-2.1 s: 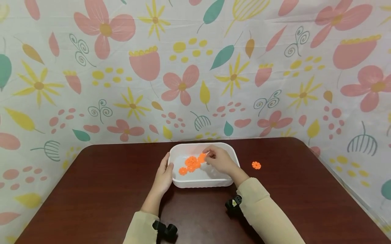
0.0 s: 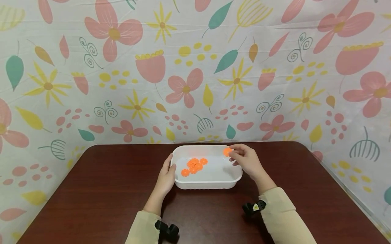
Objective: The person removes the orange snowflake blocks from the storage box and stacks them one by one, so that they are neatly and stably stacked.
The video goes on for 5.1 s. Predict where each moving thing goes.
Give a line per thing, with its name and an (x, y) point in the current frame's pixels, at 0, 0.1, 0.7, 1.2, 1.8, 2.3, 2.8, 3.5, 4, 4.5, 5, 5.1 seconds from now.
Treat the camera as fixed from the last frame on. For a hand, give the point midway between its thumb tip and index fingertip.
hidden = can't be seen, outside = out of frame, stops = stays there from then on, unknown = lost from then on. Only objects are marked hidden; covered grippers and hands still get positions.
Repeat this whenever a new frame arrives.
orange snowflake block: (228, 152) (229, 152) (236, 152) (240, 154) (250, 155) (259, 156) (263, 158) (261, 164) (260, 165) stops
right hand: (235, 150) (237, 150) (244, 151) (248, 153) (259, 154) (267, 155) (271, 157) (271, 161) (270, 163) stops

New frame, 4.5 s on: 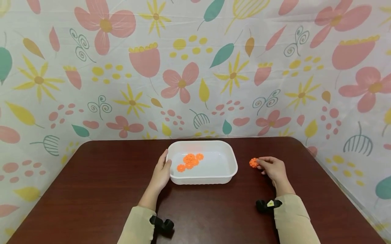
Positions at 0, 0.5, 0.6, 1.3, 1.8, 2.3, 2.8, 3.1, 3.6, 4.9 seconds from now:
right hand: (264, 159) (264, 160) (265, 160) (263, 150) (249, 142) (233, 144) (219, 145) (214, 146) (208, 148) (206, 159)

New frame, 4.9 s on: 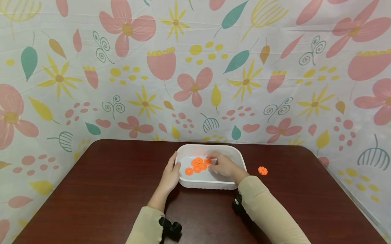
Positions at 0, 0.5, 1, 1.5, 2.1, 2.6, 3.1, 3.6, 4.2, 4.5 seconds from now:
orange snowflake block: (208, 162) (210, 165) (211, 167) (212, 164) (216, 157) (221, 155) (239, 150) (249, 156) (260, 158) (264, 159)
right hand: (214, 163) (214, 166) (217, 168) (218, 163) (221, 156) (227, 154) (244, 148) (256, 153) (266, 156) (270, 157)

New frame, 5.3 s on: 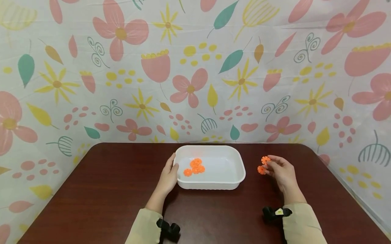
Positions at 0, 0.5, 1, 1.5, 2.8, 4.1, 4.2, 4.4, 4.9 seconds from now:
orange snowflake block: (266, 160) (265, 165) (264, 167) (263, 168) stops
right hand: (274, 158) (273, 162) (274, 164) (273, 165) (276, 161) (256, 150) (248, 147) (240, 147) (222, 151)

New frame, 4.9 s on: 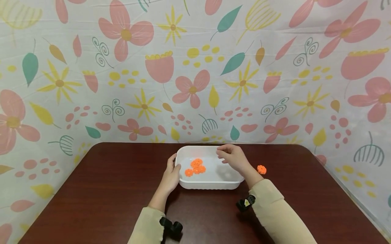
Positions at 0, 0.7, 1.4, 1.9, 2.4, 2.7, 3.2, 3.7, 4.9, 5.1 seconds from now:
orange snowflake block: (202, 169) (202, 169) (202, 167) (204, 166) (206, 162) (208, 159) (212, 157) (220, 154) (240, 152) (243, 153)
right hand: (223, 151) (210, 161) (208, 169) (211, 168) (213, 160) (214, 158) (218, 155) (226, 152) (248, 150) (251, 151)

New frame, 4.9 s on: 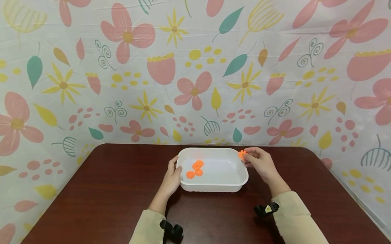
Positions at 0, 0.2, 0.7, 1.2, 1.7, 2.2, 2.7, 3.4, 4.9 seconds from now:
orange snowflake block: (243, 155) (245, 156) (255, 158) (263, 159) (267, 162) (268, 164) (267, 168) (265, 170) (264, 172)
right hand: (250, 152) (253, 154) (262, 157) (271, 158) (276, 161) (277, 162) (277, 165) (276, 168) (269, 156)

